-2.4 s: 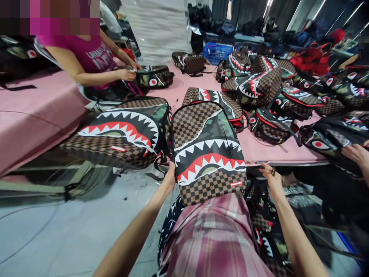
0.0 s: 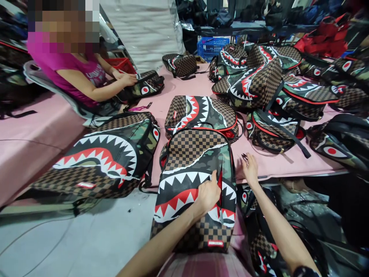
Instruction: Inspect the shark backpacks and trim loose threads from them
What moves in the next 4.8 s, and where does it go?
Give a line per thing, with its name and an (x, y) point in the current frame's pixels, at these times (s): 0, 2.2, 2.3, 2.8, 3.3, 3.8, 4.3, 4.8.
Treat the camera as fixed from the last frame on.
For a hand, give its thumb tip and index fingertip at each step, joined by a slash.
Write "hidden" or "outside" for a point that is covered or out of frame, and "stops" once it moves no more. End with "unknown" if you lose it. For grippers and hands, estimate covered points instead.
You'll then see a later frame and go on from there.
checkered camo shark backpack: (196, 187) (194, 190) (195, 190) (193, 191) (194, 192) (200, 192) (199, 198) (204, 211)
small black thread snips: (245, 158) (240, 164) (240, 164) (240, 164) (240, 164) (240, 164) (258, 169) (192, 166)
right hand: (242, 162)/(243, 155) (221, 140)/(223, 139) (219, 140)/(220, 139) (225, 234)/(222, 242) (225, 231)/(222, 240) (246, 163)/(247, 161) (254, 160)/(254, 164) (185, 172)/(188, 171)

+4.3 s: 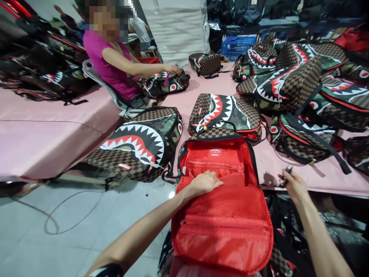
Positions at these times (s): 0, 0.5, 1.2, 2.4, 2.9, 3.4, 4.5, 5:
checkered camo shark backpack: (220, 196) (226, 210) (224, 208) (217, 190) (239, 201) (239, 221) (259, 200) (254, 199)
small black thread snips: (285, 177) (218, 164) (220, 158) (291, 194) (311, 198) (284, 225) hidden hidden
left hand: (222, 181)/(219, 185) (224, 198)/(221, 194) (220, 194)/(218, 193) (184, 159)/(189, 156) unknown
right hand: (282, 167)/(280, 171) (211, 168)/(213, 168) (227, 161)/(221, 158) (288, 181)/(283, 182) (289, 189)/(281, 189) (266, 230)/(268, 203) (312, 217)/(314, 204) (307, 191)/(304, 190)

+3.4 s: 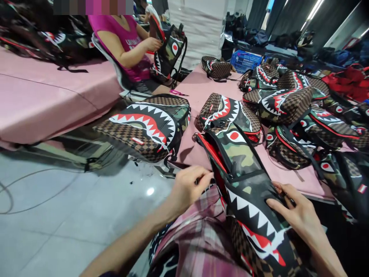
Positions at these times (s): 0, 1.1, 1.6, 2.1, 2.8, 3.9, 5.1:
checkered camo shark backpack: (245, 196) (256, 188) (251, 188) (256, 188) (250, 179) (250, 174) (246, 180)
small black thread snips: (283, 195) hidden hidden (253, 227) (242, 224) (275, 145) hidden
right hand: (268, 200)/(269, 184) (297, 200)/(298, 193) (291, 187)/(288, 187) (242, 221)/(236, 219) (235, 220)/(229, 219) (269, 145)/(268, 147) (281, 214)/(278, 210)

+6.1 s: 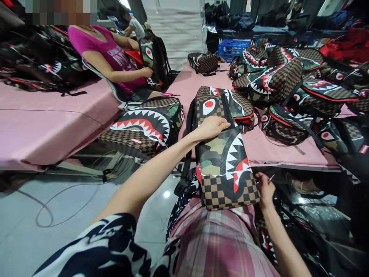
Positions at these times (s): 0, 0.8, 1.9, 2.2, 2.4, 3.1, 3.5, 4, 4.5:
checkered camo shark backpack: (222, 150) (209, 169) (208, 160) (219, 157) (224, 158) (221, 155) stops
small black thread snips: hidden (229, 176) (216, 226) (215, 227) (217, 227) (214, 195) (212, 192) stops
left hand: (228, 124)/(224, 132) (220, 162)/(227, 147) (204, 186)/(211, 205) (207, 204)/(203, 200) (211, 202)/(210, 204) (211, 195)/(212, 203) (209, 195)/(211, 202) (211, 197)/(215, 202) (210, 196)/(211, 204)

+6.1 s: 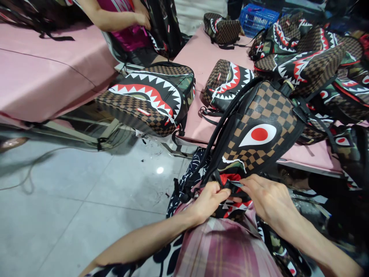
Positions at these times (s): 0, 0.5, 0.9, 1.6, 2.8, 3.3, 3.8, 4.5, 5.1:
checkered camo shark backpack: (251, 146) (250, 147) (251, 147) (247, 151) (234, 153) (244, 162) (239, 162) (239, 159) (243, 163)
small black thread snips: (238, 185) (250, 179) (230, 184) (253, 192) (290, 154) (272, 179) (258, 159) (267, 140) (269, 162)
left hand: (237, 190)/(237, 195) (235, 190)/(234, 197) (232, 193)/(225, 201) (233, 188)/(235, 193) unknown
right hand: (245, 186)/(240, 185) (249, 185)/(242, 179) (234, 186)/(227, 181) (245, 193)/(233, 184) (281, 155)/(271, 151) (271, 174)/(268, 155) (257, 161)/(243, 160) (248, 145)/(249, 144) (257, 174)/(247, 162)

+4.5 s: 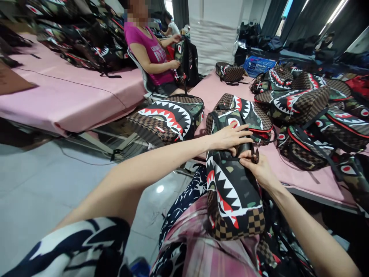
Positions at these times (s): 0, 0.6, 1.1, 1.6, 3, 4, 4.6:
checkered camo shark backpack: (234, 173) (236, 176) (237, 169) (236, 168) (234, 162) stops
small black thread snips: (254, 156) (258, 177) hidden hidden (258, 207) (259, 204) (263, 212)
left hand: (239, 150)/(253, 140) (232, 192)/(233, 175) (234, 211)/(237, 212) (233, 213)/(238, 213) (237, 210)/(239, 213) (238, 212)/(240, 212) (233, 207)/(240, 203)
right hand: (239, 159)/(241, 159) (248, 186)/(240, 175) (254, 210)/(250, 216) (254, 213)/(250, 216) (253, 204)/(253, 204) (254, 203)/(252, 204) (258, 207)/(256, 207)

